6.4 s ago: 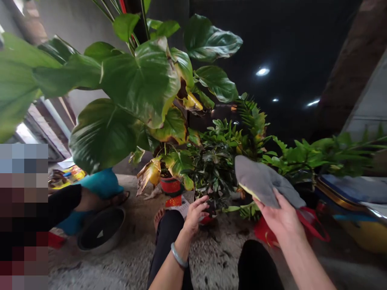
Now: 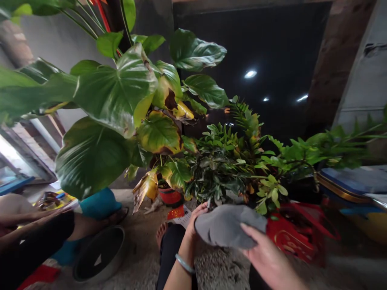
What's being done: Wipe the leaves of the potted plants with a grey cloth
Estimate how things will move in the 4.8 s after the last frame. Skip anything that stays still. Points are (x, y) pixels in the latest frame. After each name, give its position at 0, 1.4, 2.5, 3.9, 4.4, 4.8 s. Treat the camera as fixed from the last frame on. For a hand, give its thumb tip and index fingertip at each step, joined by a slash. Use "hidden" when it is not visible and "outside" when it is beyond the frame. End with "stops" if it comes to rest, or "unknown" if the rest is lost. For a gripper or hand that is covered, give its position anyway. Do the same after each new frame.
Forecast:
grey cloth with yellow underside: (230, 226) (283, 216) (271, 222) (276, 186) (273, 178) (271, 200)
left hand: (209, 207)/(208, 205) (224, 222)/(222, 221) (225, 216)/(224, 210) (212, 217)/(212, 210) (211, 210)/(212, 199) (202, 206)/(196, 207)
right hand: (242, 218)/(243, 210) (288, 225)/(293, 223) (282, 228)/(286, 227) (275, 198)/(280, 194) (274, 190)/(279, 184) (274, 206)/(279, 196)

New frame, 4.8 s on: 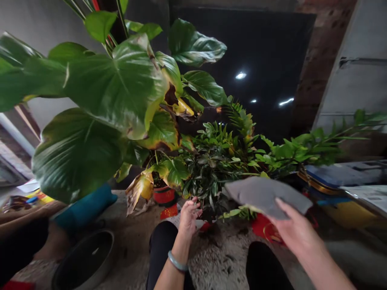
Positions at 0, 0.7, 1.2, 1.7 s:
grey cloth with yellow underside: (266, 196) (270, 171) (260, 170) (242, 160)
left hand: (199, 205)/(193, 205) (211, 209)/(210, 200) (214, 212)/(213, 202) (191, 205)/(189, 196)
right hand: (269, 201)/(273, 192) (266, 184)/(272, 179) (265, 184)/(265, 180) (242, 176)/(245, 166)

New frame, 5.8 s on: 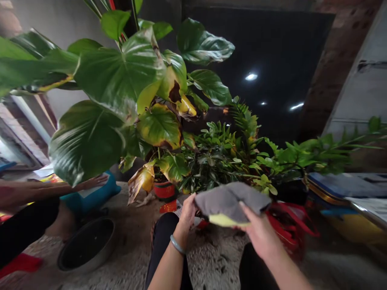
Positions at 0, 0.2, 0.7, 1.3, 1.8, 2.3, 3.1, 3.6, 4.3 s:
grey cloth with yellow underside: hidden (255, 167) (266, 172) (267, 176) (301, 194) (310, 201) (250, 229) (246, 220) (252, 208)

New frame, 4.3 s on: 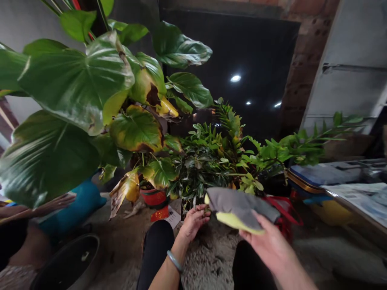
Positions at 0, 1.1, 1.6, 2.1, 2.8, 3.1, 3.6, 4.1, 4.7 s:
grey cloth with yellow underside: (239, 208) (234, 213) (223, 218) (219, 226) (234, 201) (223, 213) (220, 204) (208, 190) (233, 167)
left hand: (205, 211)/(203, 208) (186, 202)/(188, 198) (193, 205)/(194, 199) (192, 203)/(195, 199) (191, 202)/(195, 198) (192, 203)/(196, 200) (191, 203)/(192, 199) (178, 201)/(180, 194) (164, 197)/(158, 191)
right hand: (247, 212)/(249, 210) (240, 215)/(242, 214) (229, 220)/(230, 219) (222, 222)/(224, 222) (242, 204)/(242, 203) (227, 211)/(228, 214) (223, 205)/(224, 206) (209, 200)/(211, 199) (227, 170)/(231, 160)

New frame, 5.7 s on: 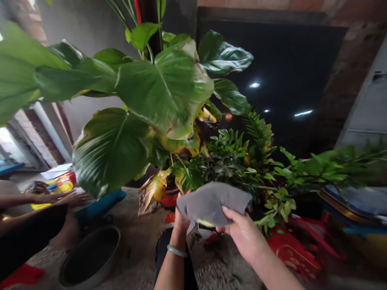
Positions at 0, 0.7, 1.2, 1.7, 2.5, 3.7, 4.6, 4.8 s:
grey cloth with yellow underside: (213, 204) (212, 178) (215, 175) (229, 183) (247, 226) (300, 195) (274, 230) (283, 197)
left hand: (181, 189)/(191, 190) (182, 190)/(193, 192) (183, 191)/(192, 191) (188, 194)/(190, 190) (209, 204)/(208, 205) (221, 209)/(218, 209) (220, 209)/(213, 211) (220, 209)/(213, 210)
right hand: (221, 205)/(222, 203) (212, 191)/(216, 192) (214, 189)/(217, 188) (228, 196)/(231, 196) (256, 227)/(256, 225) (291, 200)/(296, 202) (285, 232)/(284, 232) (284, 201)/(285, 202)

